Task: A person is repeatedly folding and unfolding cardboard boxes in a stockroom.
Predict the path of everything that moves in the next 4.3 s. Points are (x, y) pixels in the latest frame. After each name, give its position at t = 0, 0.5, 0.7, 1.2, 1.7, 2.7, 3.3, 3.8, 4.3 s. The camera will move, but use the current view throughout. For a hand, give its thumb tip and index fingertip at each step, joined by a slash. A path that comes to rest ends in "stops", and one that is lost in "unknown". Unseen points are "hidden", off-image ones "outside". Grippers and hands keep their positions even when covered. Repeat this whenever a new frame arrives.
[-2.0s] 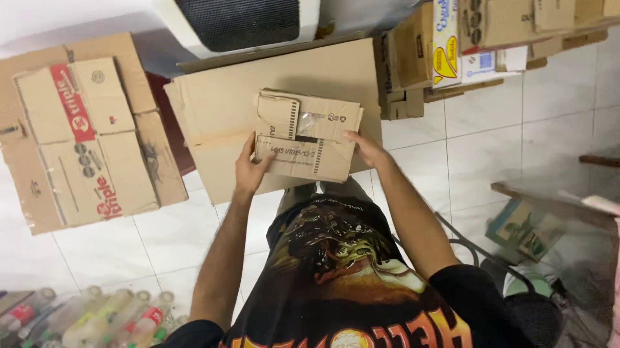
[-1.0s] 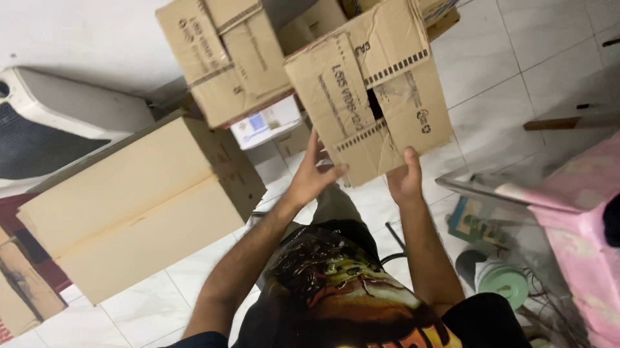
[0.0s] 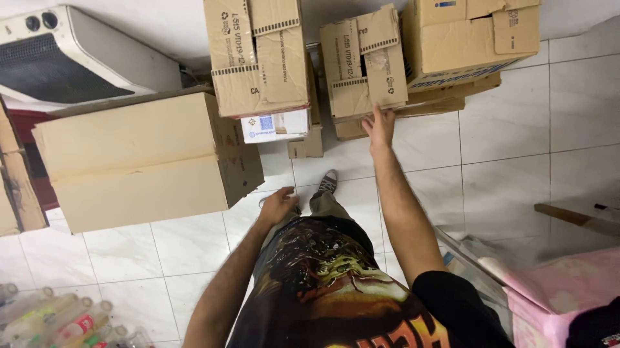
small brown cardboard box printed L-515: (363, 64) (350, 98) stops
brown cardboard box with red 'triple' logo, printed L-521: (6, 208) (6, 208) (6, 208) (6, 208) (6, 208) outside (37, 201) (108, 177) (107, 174)
left hand: (299, 198)/(294, 188) (275, 208)/(273, 197) (223, 227)/(225, 213) (97, 261)/(102, 248) (60, 272)/(72, 264) outside (12, 223)/(27, 213) (61, 224)/(50, 203) (96, 220)/(92, 224)
right hand: (375, 99)/(391, 107) (308, 162)/(315, 153) (231, 183)/(234, 172) (84, 236)/(87, 224) (30, 185)/(41, 177) outside (24, 197)/(28, 186) (95, 124)/(97, 121) (86, 127)/(96, 124)

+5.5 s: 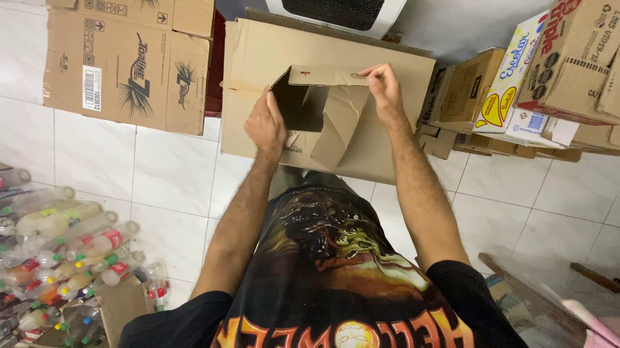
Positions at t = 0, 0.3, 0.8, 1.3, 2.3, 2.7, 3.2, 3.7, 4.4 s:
brown cardboard box with red 'triple' logo, printed L-521: (322, 114) (326, 112) (332, 121) (352, 87) (327, 112) (329, 111) (323, 115) (327, 115) (375, 118)
left hand: (272, 95)/(269, 88) (298, 97)/(291, 87) (320, 138)/(295, 109) (293, 125)/(303, 103) (328, 125)/(304, 93) (320, 121)/(296, 92) (289, 101)/(281, 95) (317, 140)/(291, 117) (337, 153)/(326, 119)
right hand: (367, 80)/(367, 78) (350, 97)/(361, 70) (350, 104)/(362, 108) (405, 127)/(391, 107) (351, 129)/(359, 123) (376, 76)/(355, 94) (358, 91)/(358, 90) (344, 142)/(361, 139) (379, 175)/(403, 160)

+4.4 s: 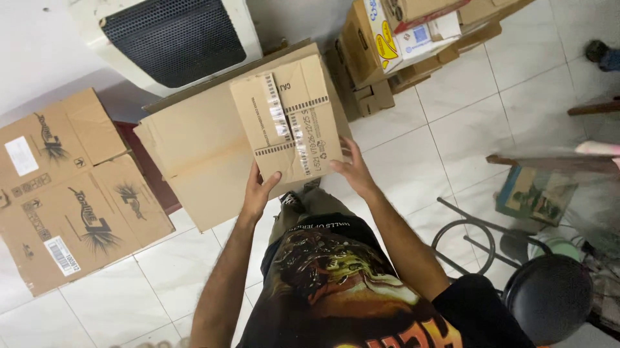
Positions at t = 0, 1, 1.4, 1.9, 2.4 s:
brown cardboard box with red 'triple' logo, printed L-521: (289, 121) outside outside outside outside
left hand: (282, 168)/(257, 147) outside outside outside outside
right hand: (325, 162)/(340, 135) outside outside outside outside

